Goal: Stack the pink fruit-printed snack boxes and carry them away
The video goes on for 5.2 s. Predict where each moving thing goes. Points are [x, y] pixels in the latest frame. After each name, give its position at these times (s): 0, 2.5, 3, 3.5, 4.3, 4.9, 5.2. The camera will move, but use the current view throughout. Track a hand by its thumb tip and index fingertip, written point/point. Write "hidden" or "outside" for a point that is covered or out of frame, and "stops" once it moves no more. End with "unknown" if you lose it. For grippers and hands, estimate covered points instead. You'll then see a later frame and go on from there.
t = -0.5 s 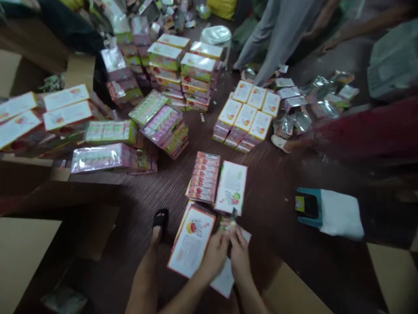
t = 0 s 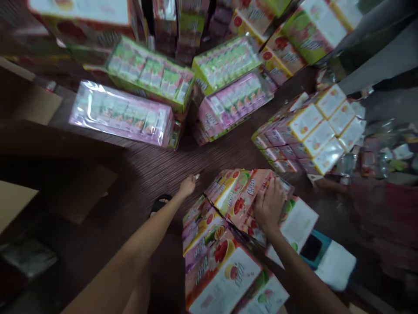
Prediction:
left hand: [194, 176]/[195, 180] [208, 188]/[209, 186] [210, 196]/[210, 196] [222, 187]/[223, 188] [217, 194]/[216, 195] [226, 204]/[226, 207] [222, 193]/[222, 196]

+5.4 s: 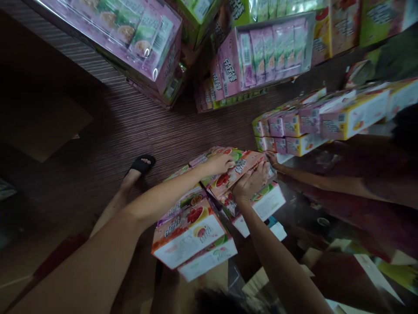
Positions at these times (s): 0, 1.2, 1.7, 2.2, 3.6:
small utility knife: hidden hidden [174, 174] [161, 182] [180, 192]
left hand: [230, 165]/[228, 169] [173, 180]/[173, 180] [171, 177]/[172, 175] [165, 182]/[163, 179] [176, 195]/[175, 195]

